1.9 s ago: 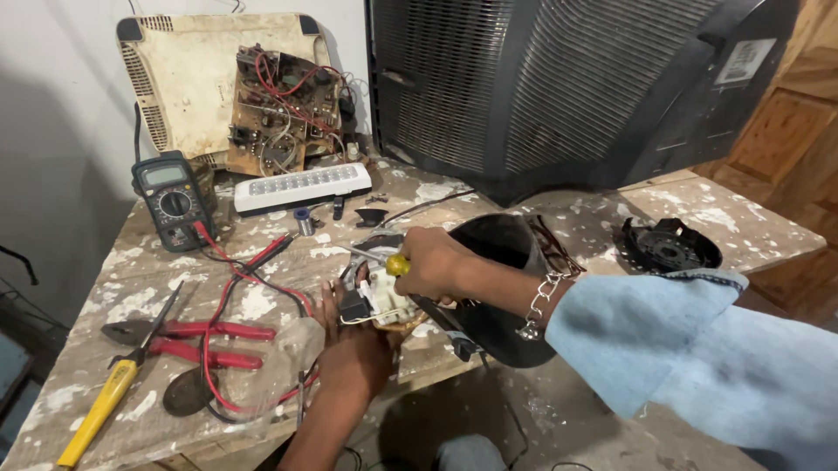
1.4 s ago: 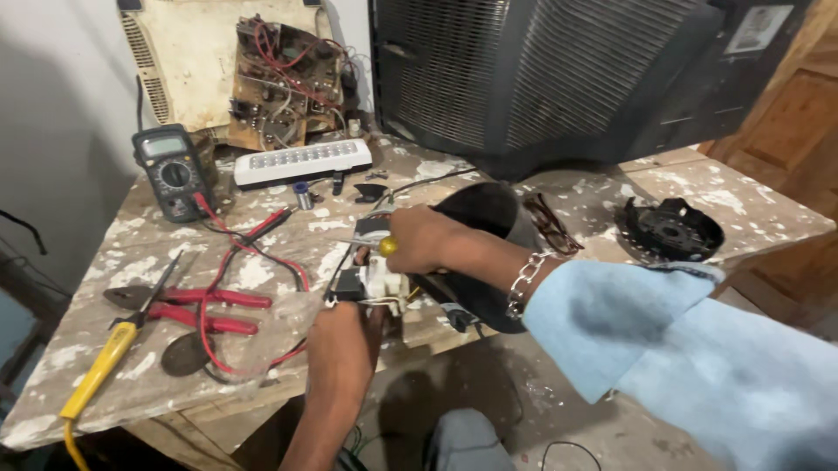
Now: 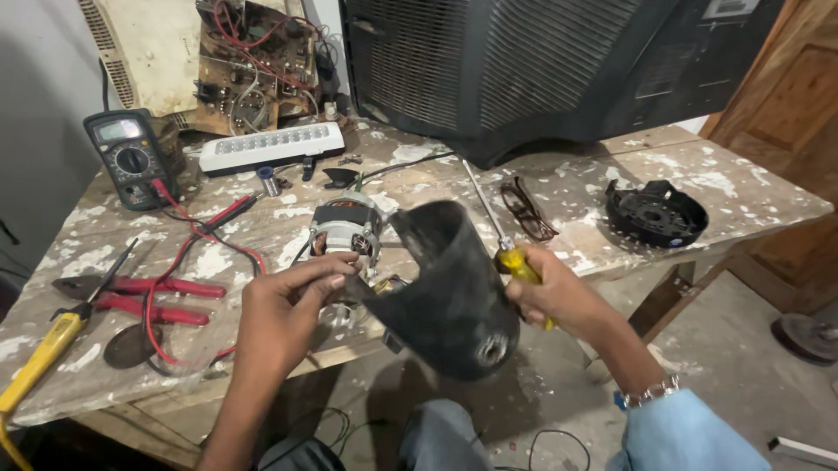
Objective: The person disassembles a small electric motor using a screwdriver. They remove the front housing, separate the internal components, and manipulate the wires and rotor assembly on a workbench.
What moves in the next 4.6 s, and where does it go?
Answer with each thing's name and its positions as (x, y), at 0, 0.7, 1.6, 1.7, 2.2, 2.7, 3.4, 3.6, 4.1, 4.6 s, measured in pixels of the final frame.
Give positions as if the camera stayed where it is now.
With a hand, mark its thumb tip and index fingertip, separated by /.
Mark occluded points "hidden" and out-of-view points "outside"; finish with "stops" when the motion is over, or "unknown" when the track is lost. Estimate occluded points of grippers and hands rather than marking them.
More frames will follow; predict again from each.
yellow-handled screwdriver: (508, 251) (471, 356) (442, 272) (432, 267) (412, 246) (452, 258) (459, 260) (456, 277) (435, 309) (431, 314)
large black plastic housing: (445, 290) (386, 371) (400, 404) (405, 401) stops
left hand: (337, 280)/(350, 268) (388, 387)/(330, 293) (381, 398)/(368, 365) (354, 369)/(338, 355) (370, 286)/(317, 239) (366, 287)/(309, 251) (355, 231)/(345, 201) (366, 213)/(364, 193) (363, 218)/(358, 192) (354, 217)/(351, 193)
right hand: (501, 286)/(501, 270) (441, 427)/(450, 340) (433, 299)/(446, 302) (432, 295)/(443, 297) (413, 273)/(412, 261) (479, 280)/(471, 253) (493, 297)/(485, 274) (485, 320)/(482, 287) (461, 343)/(456, 318) (458, 352)/(453, 331)

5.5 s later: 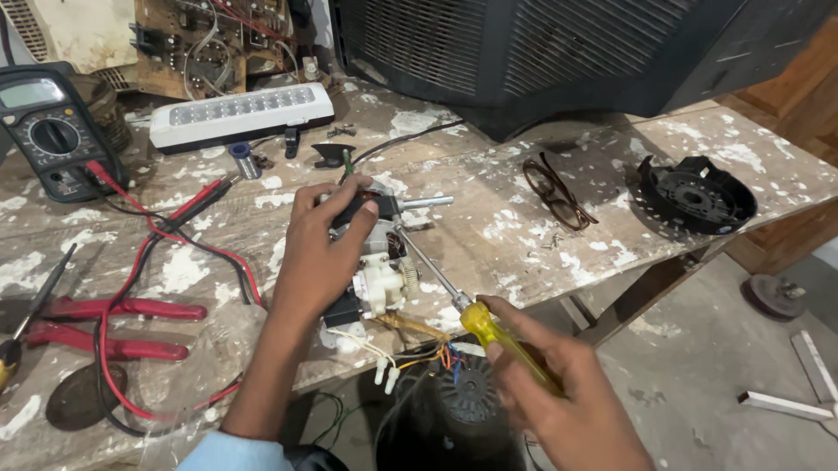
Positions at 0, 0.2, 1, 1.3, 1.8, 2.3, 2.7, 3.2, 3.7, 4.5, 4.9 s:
yellow-handled screwdriver: (467, 309) (468, 305) (447, 304) (448, 298) (448, 287) (451, 294) (443, 286) (456, 281) (460, 285) stops
small electric motor: (372, 249) (373, 249) (370, 226) (365, 233) (375, 228) (380, 232) (377, 233) (387, 232) (387, 229) (388, 239) (396, 237)
left hand: (373, 210)/(364, 180) (371, 211)/(367, 183) (377, 182)/(357, 163) (371, 189)/(354, 166) (376, 191)/(358, 168) (374, 180)/(373, 175) (381, 192)/(371, 182) (393, 191)/(375, 181) (394, 198)/(391, 182) (406, 194)/(403, 178) (405, 195)/(403, 183)
right hand: (491, 360)/(493, 320) (481, 340)/(487, 307) (455, 310)/(443, 316) (453, 314)/(467, 306) (463, 289)/(449, 295) (477, 315)/(457, 315) (453, 313)/(445, 282) (482, 326)/(450, 278) (468, 293)/(471, 313) (472, 293)/(484, 324) (485, 334)/(479, 277)

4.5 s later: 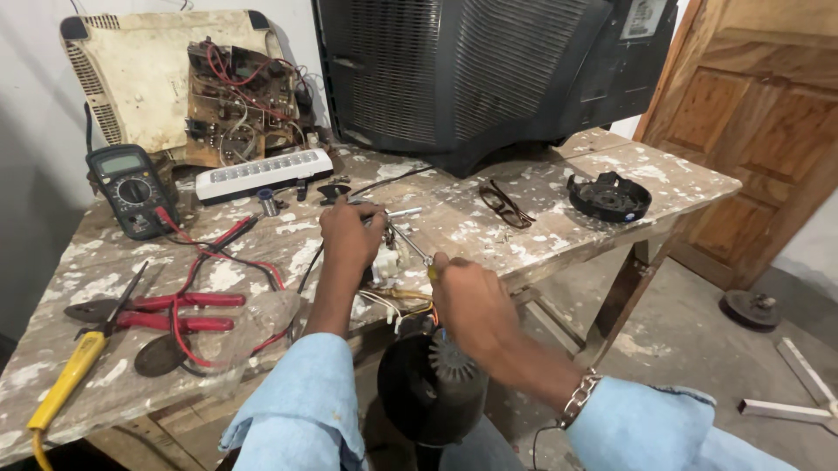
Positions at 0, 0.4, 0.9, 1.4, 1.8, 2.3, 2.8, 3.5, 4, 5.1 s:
yellow-handled screwdriver: (431, 268) (431, 261) (434, 249) (428, 255) (426, 257) (431, 254) (445, 248) (450, 241) (452, 242) (453, 247)
small electric motor: (378, 245) (384, 245) (393, 247) (392, 244) (368, 230) (378, 237) (385, 236) stops
left hand: (389, 206)/(385, 197) (388, 209)/(386, 202) (408, 238)/(419, 230) (395, 237)/(402, 224) (396, 240)/(361, 189) (397, 240)/(385, 201) (408, 242)/(390, 205) stops
right hand: (440, 266)/(453, 292) (452, 294)/(442, 249) (454, 280)/(436, 236) (447, 288)/(442, 236) (443, 260)/(439, 278) (437, 256)/(436, 277) (447, 252)/(462, 255) (459, 257)/(471, 240) (461, 247)/(464, 238) (483, 272)/(477, 247)

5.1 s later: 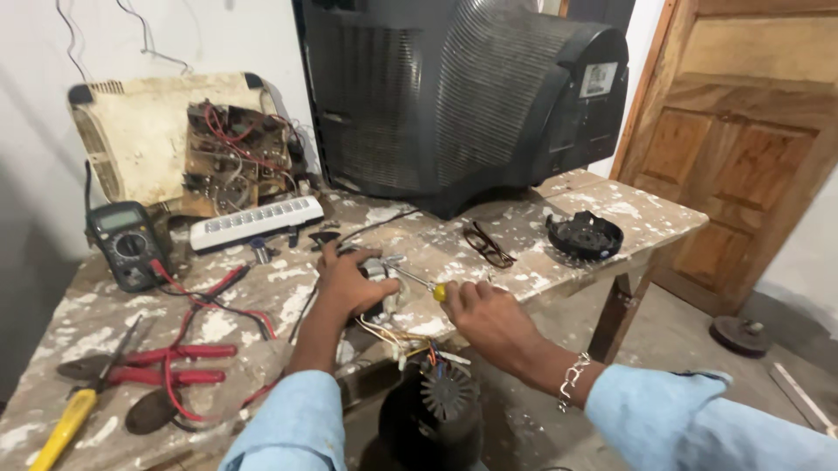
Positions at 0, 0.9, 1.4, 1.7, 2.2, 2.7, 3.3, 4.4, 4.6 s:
right hand: (467, 314)/(460, 290) (447, 284)/(436, 309) (462, 312)/(447, 279) (445, 304)/(450, 288) (444, 288)/(441, 301) (427, 301)/(448, 297) (438, 309)/(436, 288) (444, 301)/(443, 285) (447, 300)/(446, 281)

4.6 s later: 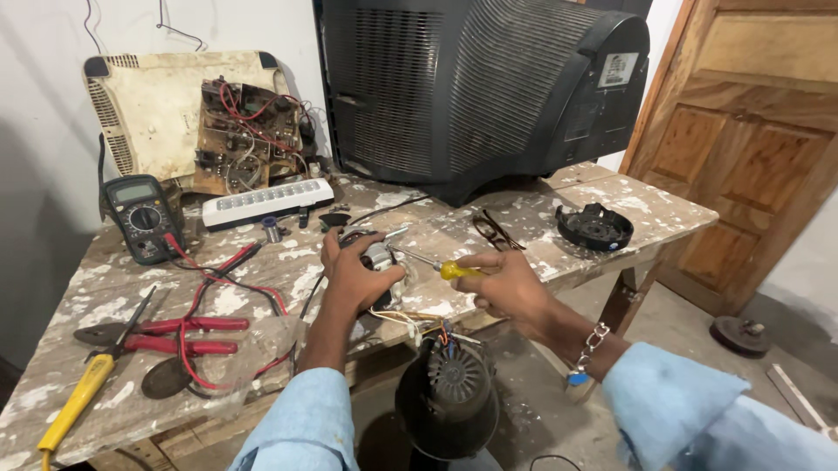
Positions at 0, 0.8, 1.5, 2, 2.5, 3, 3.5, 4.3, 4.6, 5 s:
right hand: (457, 284)/(456, 266) (451, 283)/(463, 273) (446, 272)/(443, 302) (443, 290)/(462, 284) (464, 287)/(471, 271) (449, 273)/(444, 285) (469, 302)/(439, 263) (463, 264)/(454, 281) (448, 269)/(441, 298) (474, 288)/(470, 275)

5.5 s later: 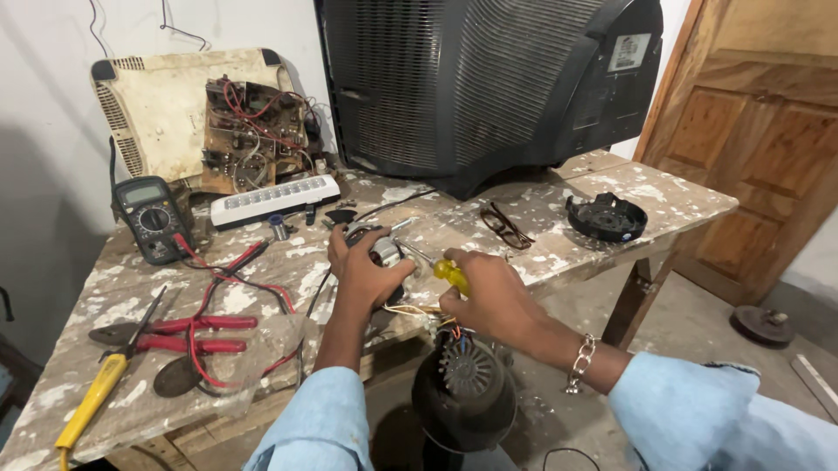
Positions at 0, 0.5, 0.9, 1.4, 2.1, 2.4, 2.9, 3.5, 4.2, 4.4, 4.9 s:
right hand: (447, 292)/(448, 249) (459, 263)/(453, 284) (478, 284)/(468, 250) (450, 281)/(450, 253) (473, 261)/(453, 267) (466, 264)/(453, 274) (477, 276)/(468, 254) (458, 269)/(447, 246) (451, 262)/(469, 280) (473, 281)/(467, 252) (472, 288)/(446, 258)

